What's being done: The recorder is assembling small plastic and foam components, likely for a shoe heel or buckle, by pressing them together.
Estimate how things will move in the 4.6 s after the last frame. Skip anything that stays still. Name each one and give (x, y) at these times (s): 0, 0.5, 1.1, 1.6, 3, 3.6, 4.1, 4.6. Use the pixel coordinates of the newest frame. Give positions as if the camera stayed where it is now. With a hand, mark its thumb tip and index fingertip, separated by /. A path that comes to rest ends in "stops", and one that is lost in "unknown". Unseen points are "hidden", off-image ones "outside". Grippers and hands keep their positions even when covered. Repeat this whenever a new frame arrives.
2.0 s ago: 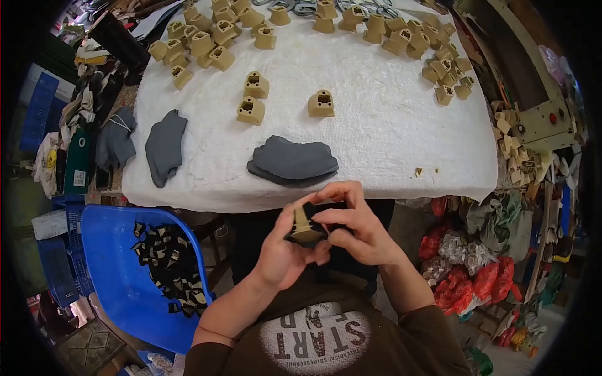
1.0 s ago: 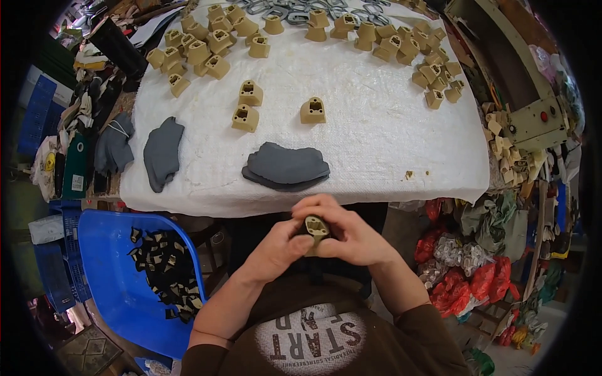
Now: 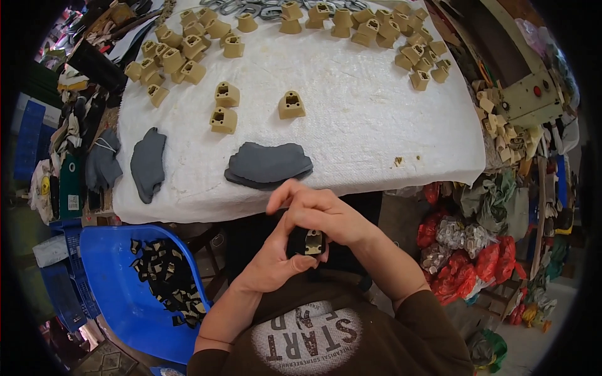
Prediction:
tan plastic heel with dark cover: (310, 243) (295, 224) (292, 223) (303, 244) hidden hidden hidden hidden
dark gray heel cover sheet: (270, 162) (270, 162) (270, 162) (270, 162) (270, 162) (257, 159) (309, 123) (259, 167)
left hand: (313, 262)/(320, 219) (285, 241)/(301, 192) (292, 227)/(288, 191) (302, 243)/(309, 210) (164, 248)/(148, 244) (208, 214)/(205, 201) (274, 183)/(276, 166) (239, 173)/(270, 169)
right hand: (291, 215)/(293, 234) (320, 207)/(284, 204) (306, 225)/(286, 196) (300, 216)/(288, 221) (308, 175)/(303, 158) (279, 165)/(282, 163) (327, 134)/(325, 130) (309, 134)/(300, 110)

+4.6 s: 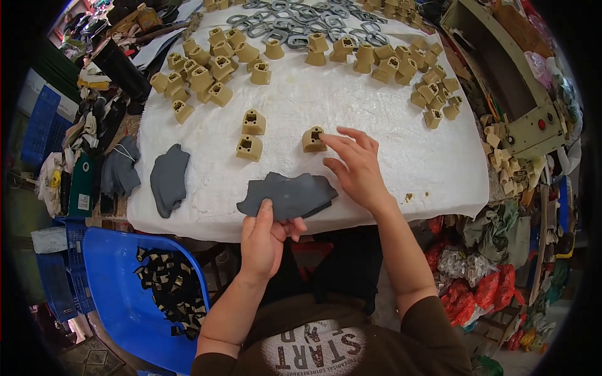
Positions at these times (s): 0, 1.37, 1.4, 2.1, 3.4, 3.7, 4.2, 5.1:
tan plastic heel block: (314, 140) (309, 251) (308, 251) (311, 236) (321, 251) (317, 261) (293, 250) (287, 243)
dark gray heel cover sheet: (282, 197) (275, 240) (275, 241) (298, 233) (336, 252) (334, 261) (304, 237) (298, 238)
left hand: (263, 201)/(292, 200) (280, 245)/(294, 217) (279, 246)/(294, 218) (289, 246)/(296, 223) (313, 269)/(307, 254) (321, 280)/(302, 270) (293, 255)/(296, 229) (285, 246)/(287, 224)
right hand: (328, 167)/(323, 145) (308, 266)/(319, 236) (307, 266)/(318, 234) (316, 251)/(316, 230) (315, 269)/(318, 242) (316, 273)/(313, 249) (321, 272)/(325, 233) (311, 268)/(305, 241)

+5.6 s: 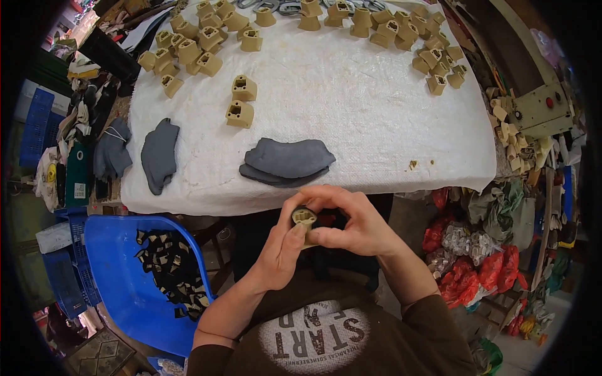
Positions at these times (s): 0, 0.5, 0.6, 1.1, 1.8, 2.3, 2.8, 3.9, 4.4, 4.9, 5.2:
tan plastic heel block: (304, 224) (297, 225) (298, 224) (315, 231) (307, 230) (312, 249) (292, 216) (315, 239) (297, 224) (175, 239) hidden
dark gray heel cover sheet: (313, 219) (302, 207) (303, 207) (299, 231) (301, 239) (303, 245) (294, 212) hidden (296, 208) (172, 238) hidden
left hand: (301, 225)/(311, 191) (284, 202)/(317, 213) (286, 204)/(316, 216) (299, 236)/(314, 205) (303, 228)/(304, 206) (317, 256)/(319, 214) (302, 220)/(271, 179) (310, 234)/(319, 210) (283, 215)/(295, 197) (171, 238)/(165, 230) (159, 256)/(145, 250)
right hand: (313, 237)/(300, 190) (306, 232)/(302, 222) (305, 231)/(304, 222) (309, 260)/(293, 211) (306, 224)/(287, 214) (301, 230)/(303, 241) (305, 224)/(303, 184) (307, 225)/(296, 228) (301, 218)/(285, 193) (304, 178)/(304, 164) (302, 169)/(301, 155)

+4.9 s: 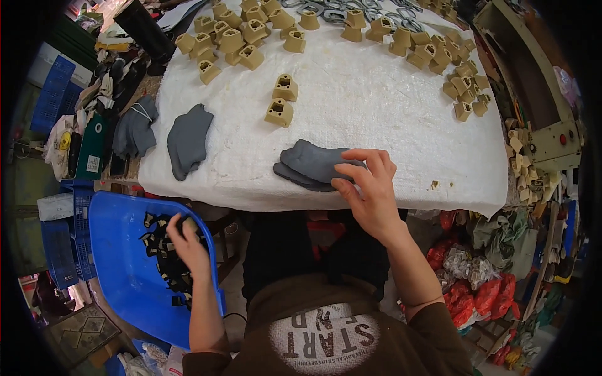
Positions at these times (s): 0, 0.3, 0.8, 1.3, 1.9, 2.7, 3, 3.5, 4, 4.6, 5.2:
tan plastic heel block: (285, 88) (285, 88) (285, 88) (285, 88) (333, 85) (349, 225) (341, 230) (341, 227) (340, 217) (338, 232) (347, 222)
dark gray heel cover sheet: (318, 162) (318, 162) (333, 147) (292, 168) (289, 179) (305, 201) (300, 209) (301, 215) (316, 218) (321, 222) (361, 227)
left hand: (186, 225)/(180, 216) (169, 241)/(155, 233) (319, 182)/(324, 175) (286, 167)/(301, 151) (268, 175)/(293, 160) (294, 202)/(317, 179) (307, 213)/(332, 189) (307, 221)/(329, 195) (315, 230)/(325, 201) (322, 226)/(341, 214) (325, 241)/(323, 219)
right hand: (338, 184)/(340, 170) (336, 175)/(337, 161) (345, 156)/(345, 154) (322, 155)/(318, 142) (342, 89)/(344, 80) (340, 247)/(362, 197) (334, 252)/(355, 212) (332, 240)/(354, 208) (338, 240)/(348, 209) (335, 249)/(342, 220) (337, 244)/(348, 212)

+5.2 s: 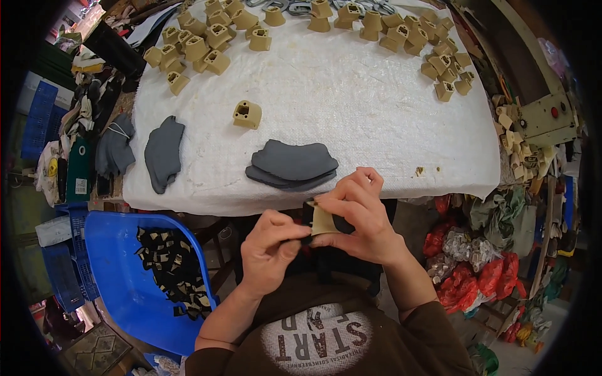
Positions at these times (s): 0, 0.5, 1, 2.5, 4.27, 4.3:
tan plastic heel block: (323, 221) (315, 233) (281, 220) (311, 227) (324, 243) (327, 244)
dark gray heel cover sheet: (342, 223) (333, 234) (300, 208) (324, 223) (308, 240) (309, 240)
left hand: (301, 242)/(298, 219) (323, 257)/(307, 241) (291, 227)/(296, 207) (308, 226)/(311, 188) (320, 262)/(324, 213) (324, 266)/(325, 212)
right hand: (317, 243)/(322, 211) (311, 253)/(309, 222) (324, 255)/(329, 209) (318, 239)/(307, 198) (314, 217)/(306, 224) (310, 218)/(308, 229)

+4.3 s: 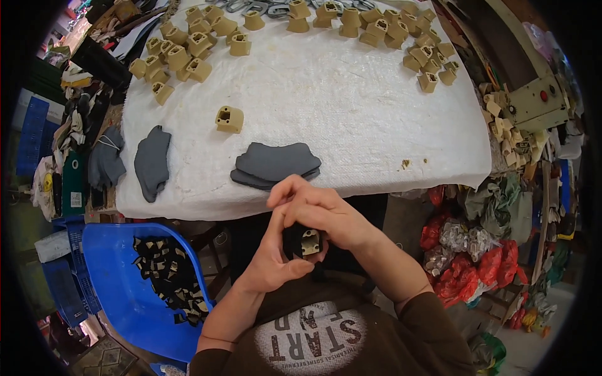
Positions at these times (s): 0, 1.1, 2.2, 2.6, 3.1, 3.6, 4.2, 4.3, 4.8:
tan plastic heel block: (309, 242) (303, 217) (303, 226) (281, 226) hidden hidden hidden hidden hidden
tan plastic heel block: (229, 119) (229, 119) (229, 119) (229, 119) (229, 119) (229, 119) (229, 119) (229, 119) (224, 104)
dark gray heel cover sheet: (294, 240) (287, 217) (298, 211) (278, 216) hidden hidden hidden hidden hidden
dark gray heel cover sheet: (277, 161) (277, 161) (277, 161) (277, 161) (277, 161) (269, 160) (258, 164) (241, 176) (233, 190)
left hand: (310, 264)/(310, 211) (295, 232)/(282, 191) (294, 226)/(302, 202) (271, 222)/(279, 203) (166, 264)/(154, 259) (229, 211)/(228, 200) (265, 186)/(270, 169) (235, 181)/(251, 163) (208, 192)/(232, 173)
right hand: (294, 217)/(293, 228) (313, 218)/(294, 184) (308, 223)/(285, 209) (283, 230)/(270, 205) (294, 178)/(292, 163) (285, 163)/(287, 160) (288, 154)/(290, 151) (268, 168)/(264, 161) (231, 120)/(223, 91)

